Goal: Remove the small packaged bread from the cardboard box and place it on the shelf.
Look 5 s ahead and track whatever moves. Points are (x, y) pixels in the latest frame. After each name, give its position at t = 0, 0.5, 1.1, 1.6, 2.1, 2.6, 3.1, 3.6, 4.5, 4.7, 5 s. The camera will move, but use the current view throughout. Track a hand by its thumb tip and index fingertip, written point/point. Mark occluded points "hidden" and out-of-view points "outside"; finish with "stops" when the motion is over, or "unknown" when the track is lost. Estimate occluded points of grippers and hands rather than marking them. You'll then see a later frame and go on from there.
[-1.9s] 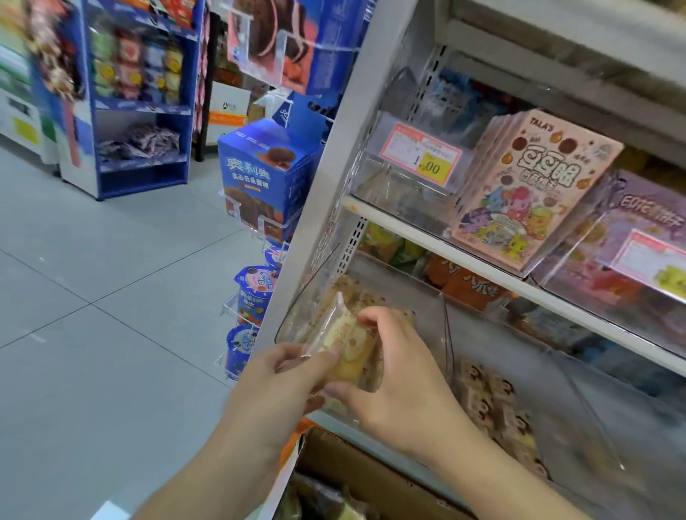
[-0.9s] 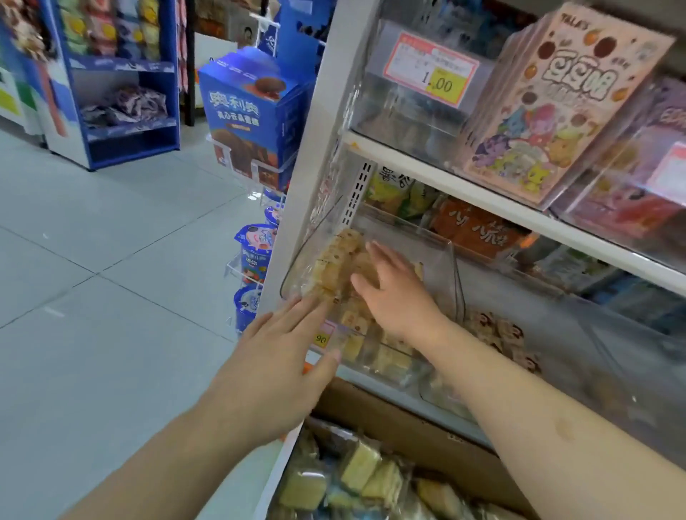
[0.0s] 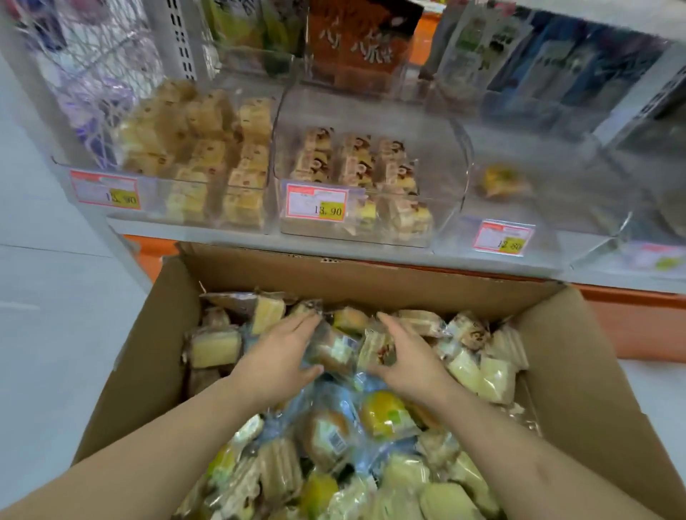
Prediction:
small wrapped cake with brown and yellow label: (303, 314) (305, 322) (328, 274) (312, 249) (281, 207) (314, 232) (298, 225) (282, 211) (279, 200) (276, 197) (262, 174)
small wrapped cake with brown and yellow label: (374, 347) (373, 354) (395, 292) (412, 271) (404, 249) (416, 266) (401, 263) (388, 237) (339, 209) (337, 221) (341, 135)
left hand: (326, 363)/(322, 306) (288, 345)/(308, 321) (305, 308)/(300, 269) (390, 335)/(333, 238) (326, 251)/(290, 179) (363, 291)/(339, 225) (361, 282)/(332, 224) (332, 215)/(308, 198) (326, 209)/(292, 177) (327, 209)/(288, 180) (263, 141)/(242, 141)
right hand: (365, 365)/(379, 312) (367, 357)/(382, 339) (384, 280)/(412, 258) (403, 253)/(422, 212) (421, 254)/(428, 213) (430, 254)/(428, 222) (426, 260)/(427, 207) (416, 234)/(435, 180) (356, 219)/(377, 234) (333, 279)/(355, 147) (335, 188)/(346, 93)

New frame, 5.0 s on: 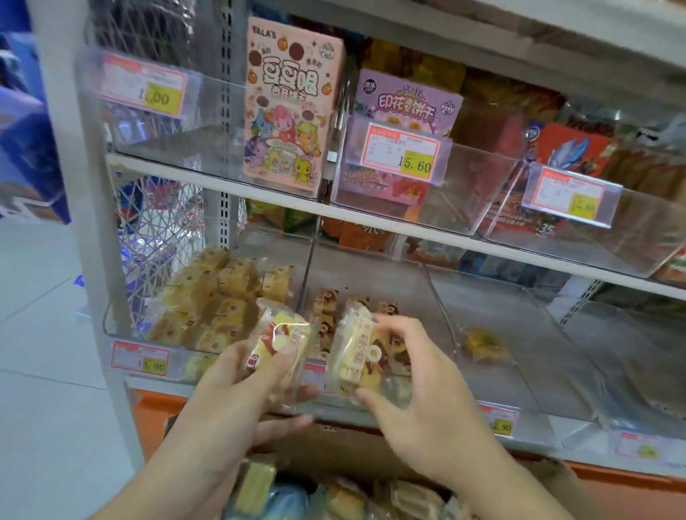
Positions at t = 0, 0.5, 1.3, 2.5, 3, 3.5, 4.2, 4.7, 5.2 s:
small wrapped cake with brown and yellow label: (279, 343) (277, 356) (334, 386) (359, 296) stops
small wrapped cake with brown and yellow label: (358, 352) (328, 291) stops
left hand: (298, 355)/(278, 346) (282, 358)/(272, 338) (351, 349)/(330, 361) (315, 372)/(311, 313) outside/(377, 496) outside outside outside outside
right hand: (351, 394)/(364, 325) (331, 295)/(324, 275) (337, 435)/(338, 315) (375, 309)/(371, 280) outside outside outside outside outside

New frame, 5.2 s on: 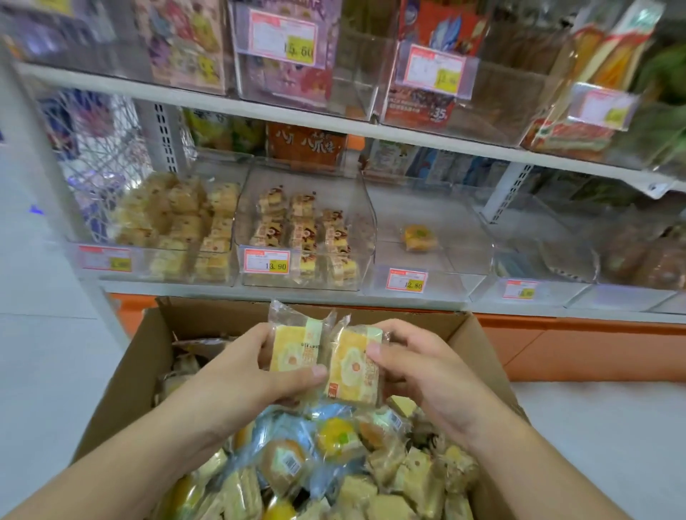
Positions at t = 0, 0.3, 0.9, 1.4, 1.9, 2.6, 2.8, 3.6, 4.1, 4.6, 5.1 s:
small wrapped cake with pale yellow label: (296, 348) (266, 341) (209, 305) (168, 288) (156, 284) (82, 239) (91, 236) (148, 213) (201, 203) (214, 216) (216, 218)
small wrapped cake with pale yellow label: (355, 366) (326, 360) (271, 303) (232, 297) (213, 297) (178, 215) stops
left hand: (328, 374)/(309, 346) (299, 383)/(287, 340) (257, 309)/(251, 299) (214, 296)/(212, 283) (192, 294)/(189, 280) (102, 233)/(68, 219) (107, 243)/(76, 219) (171, 235)/(136, 190) (217, 218)/(208, 181) (225, 225)/(224, 190) (212, 258)/(214, 228)
right hand: (368, 352)/(361, 347) (335, 345)/(328, 328) (256, 317)/(285, 309) (239, 346)/(231, 255) (200, 332)/(192, 252) (174, 221)/(170, 203) (176, 223)/(174, 205) (164, 209)/(180, 215) (226, 202)/(229, 176) (226, 204)/(229, 174) (250, 225)/(253, 193)

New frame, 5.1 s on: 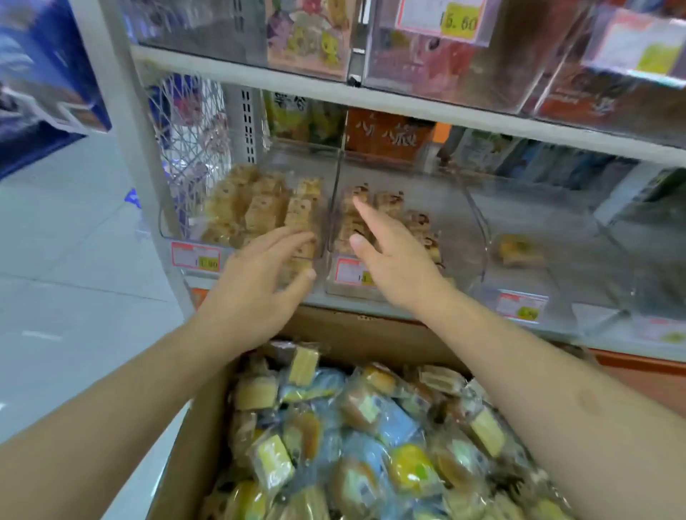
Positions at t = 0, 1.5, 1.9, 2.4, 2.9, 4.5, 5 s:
small wrapped cake with brown and yellow label: hidden (431, 420) (408, 426) (403, 424) (408, 387) (356, 244) (355, 242)
small wrapped cake with brown and yellow label: hidden hidden (493, 392) (494, 397) (484, 391) (445, 193) (423, 208)
left hand: (313, 268)/(313, 232) (438, 448)/(433, 397) (418, 452)/(410, 398) (417, 447)/(404, 400) (434, 414)/(401, 384) (386, 258)/(365, 238) unknown
right hand: (352, 232)/(354, 194) (454, 443)/(450, 395) (502, 414)/(510, 379) (489, 397)/(495, 388) (504, 361)/(494, 388) (442, 207)/(445, 178) (424, 223)/(422, 200)

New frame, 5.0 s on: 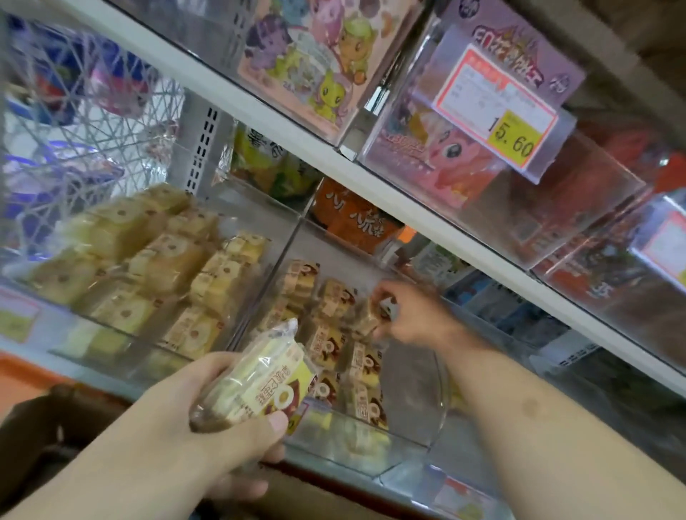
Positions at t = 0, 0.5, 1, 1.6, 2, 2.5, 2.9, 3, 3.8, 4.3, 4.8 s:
small wrapped cake with brown and yellow label: (274, 371) (273, 370) (307, 312) (287, 307) stops
right hand: (372, 337)/(377, 309) (370, 336)/(350, 285) (297, 356)/(330, 279) (283, 327)/(289, 279) (387, 515)/(391, 438) outside outside outside outside outside outside

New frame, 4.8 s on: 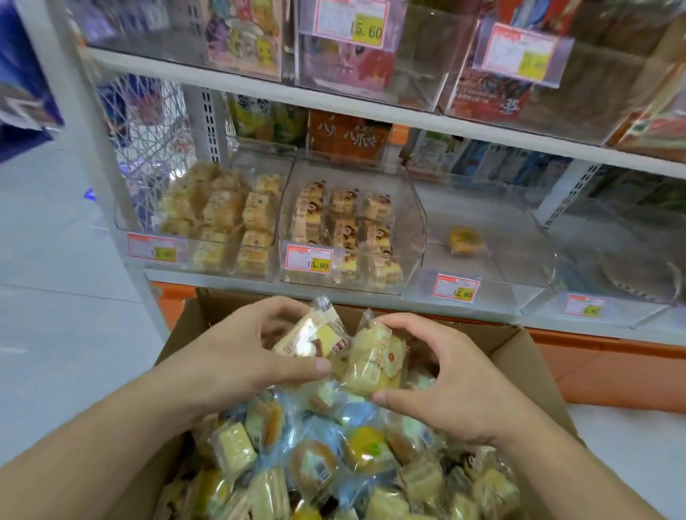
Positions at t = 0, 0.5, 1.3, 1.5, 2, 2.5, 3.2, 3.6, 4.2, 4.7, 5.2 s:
small wrapped cake with brown and yellow label: (313, 338) (310, 320) (262, 289) (229, 270) (93, 218) (84, 227) (154, 228) (270, 236) (343, 214) (343, 223) (343, 223)
small wrapped cake with pale yellow label: (375, 359) (357, 346) (318, 314) (284, 299) (179, 213) (167, 212) (164, 218) stops
left hand: (334, 372)/(321, 321) (355, 357)/(318, 307) (312, 317)/(276, 274) (278, 298)/(237, 251) (128, 216)/(107, 205) (103, 221)/(86, 211) (159, 248)/(155, 208) (272, 247)/(263, 228) (300, 238)/(286, 189) (280, 270)/(276, 219) (277, 374)/(267, 325)
right hand: (376, 398)/(373, 328) (348, 381)/(347, 310) (308, 356)/(318, 279) (270, 342)/(282, 265) (171, 245)/(181, 185) (144, 219)/(160, 196) (179, 209)/(148, 182) (264, 275)/(262, 207) (334, 232)/(337, 199) (347, 229)/(351, 190) (344, 383)/(354, 347)

